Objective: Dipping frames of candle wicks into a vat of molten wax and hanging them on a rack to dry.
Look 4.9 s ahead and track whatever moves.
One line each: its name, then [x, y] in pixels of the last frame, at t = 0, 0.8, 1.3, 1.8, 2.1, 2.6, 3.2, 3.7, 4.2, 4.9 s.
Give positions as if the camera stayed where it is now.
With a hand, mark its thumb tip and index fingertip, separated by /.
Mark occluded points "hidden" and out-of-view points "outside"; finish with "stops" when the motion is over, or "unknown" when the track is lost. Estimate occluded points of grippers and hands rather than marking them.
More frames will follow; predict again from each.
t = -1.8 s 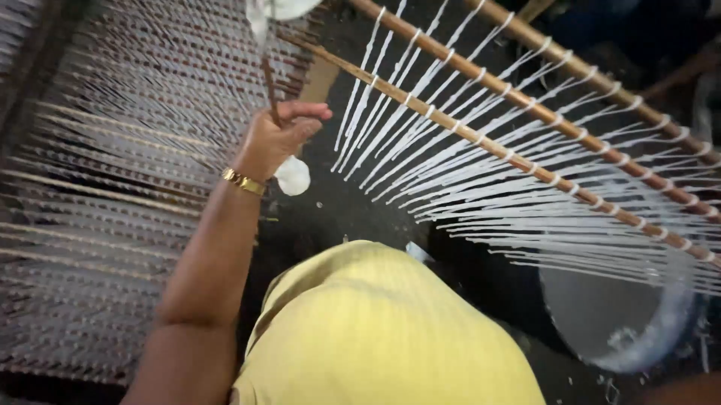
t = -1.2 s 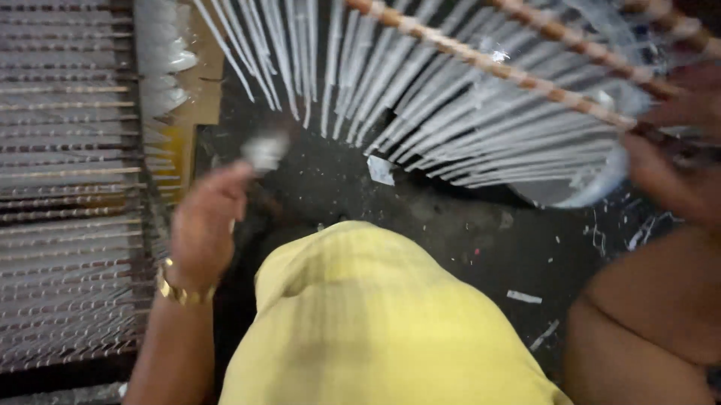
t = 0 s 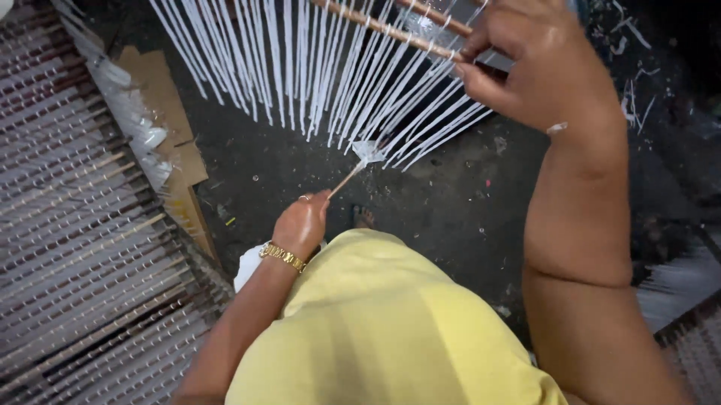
wax-coated wooden stick: [351, 174] [313, 154] [326, 217] [323, 168] [327, 185] [328, 202] [330, 201] [331, 200] [330, 204] [341, 198]
bunch of three wooden rods with wicks: [344, 51] outside outside outside outside [474, 3] outside outside outside [465, 11]
left hand: [324, 205]/[328, 194] [297, 176]/[300, 174] [329, 207]/[323, 217] [318, 188]/[310, 204] [317, 201]/[308, 198] [322, 222]/[321, 219] unknown
right hand: [458, 59]/[470, 55] outside outside [548, 13]/[555, 10] [529, 26]/[531, 28] [504, 48]/[508, 47] outside outside outside [506, 50]/[510, 48]

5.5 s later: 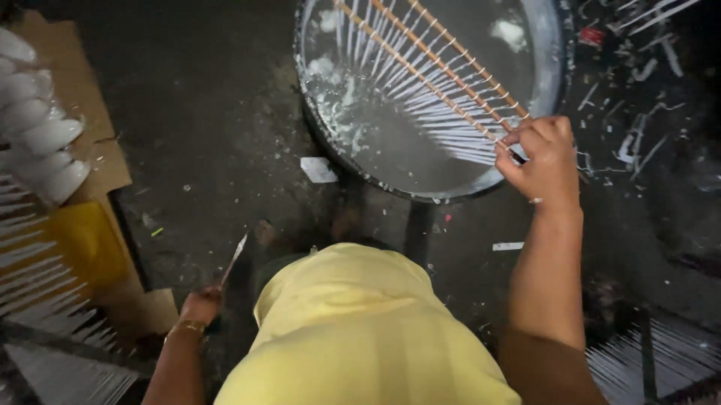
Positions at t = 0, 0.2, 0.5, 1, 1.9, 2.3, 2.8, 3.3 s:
wax-coated wooden stick: [231, 266] [229, 255] [224, 252] [220, 255] [232, 264] [216, 261] [303, 185] [355, 182]
bunch of three wooden rods with wicks: [434, 79] [420, 86] [419, 102] [461, 78] [394, 69] [381, 75] [435, 78] [456, 80]
left hand: [220, 281]/[223, 288] [216, 273]/[217, 282] [216, 269]/[214, 276] [208, 279]/[207, 286] [218, 290]/[221, 291] [204, 289]/[206, 289] [277, 218]/[286, 208] [324, 214]/[331, 203]
right hand: [497, 146]/[506, 146] [490, 162]/[503, 161] [496, 172]/[509, 171] [524, 142]/[529, 142] [443, 138]/[447, 137] [428, 143]/[432, 137] [500, 129]/[506, 129] [518, 134]/[524, 133]

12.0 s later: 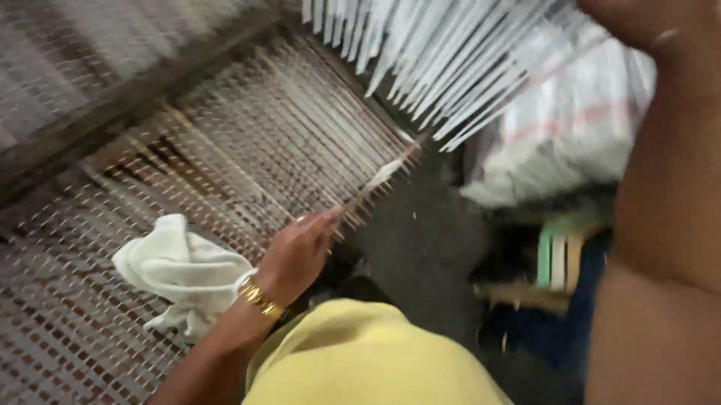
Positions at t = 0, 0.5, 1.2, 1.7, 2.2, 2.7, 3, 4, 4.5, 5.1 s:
wax-coated wooden stick: [364, 194] [448, 287] outside outside outside outside outside outside outside outside
bunch of three wooden rods with wicks: hidden [492, 208] outside outside outside outside outside outside outside outside
left hand: [327, 233]/[341, 210] [405, 309]/[420, 298] outside outside outside outside outside outside outside outside

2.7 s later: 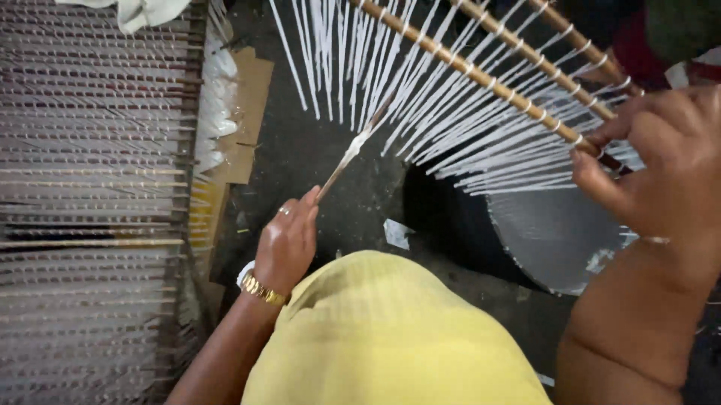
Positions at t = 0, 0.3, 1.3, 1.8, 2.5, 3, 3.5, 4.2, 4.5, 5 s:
wax-coated wooden stick: [342, 164] [332, 249] [366, 335] [370, 305] [429, 305] [345, 269] [405, 280] [418, 403] outside [455, 392]
bunch of three wooden rods with wicks: [473, 84] [493, 136] [364, 336] [367, 394] outside [524, 376] [548, 357] [511, 402] [505, 399] outside
left hand: [313, 212]/[316, 188] [311, 275]/[322, 274] [306, 358]/[334, 318] [282, 303]/[303, 287] [367, 321]/[362, 306] [363, 322]/[378, 297] [409, 337]/[409, 330] [364, 401]/outside outside outside/[428, 376]
right hand: [582, 146]/[609, 140] [618, 226]/[638, 219] outside outside outside outside outside outside outside outside

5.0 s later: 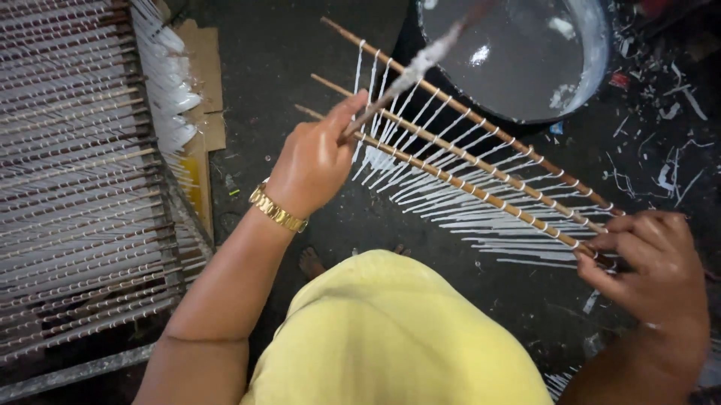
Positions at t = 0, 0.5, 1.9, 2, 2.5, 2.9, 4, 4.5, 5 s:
wax-coated wooden stick: [389, 97] [416, 107] [512, 150] [517, 149] [524, 129] [603, 121] outside [313, 160] [348, 180]
bunch of three wooden rods with wicks: [462, 163] [457, 167] [464, 140] [467, 135] [496, 113] [543, 94] hidden outside outside
left hand: [341, 139]/[361, 92] [355, 151]/[386, 108] [435, 163]/[478, 121] [440, 161]/[485, 122] [452, 151]/[493, 108] [519, 146]/[562, 103] outside [306, 174]/[302, 180] [355, 189]/[351, 196]
right hand: [580, 256]/[595, 249] [567, 255]/[579, 247] [577, 220]/[590, 225] [577, 215]/[592, 220] [618, 189]/[629, 197] [668, 169]/[690, 171] unknown

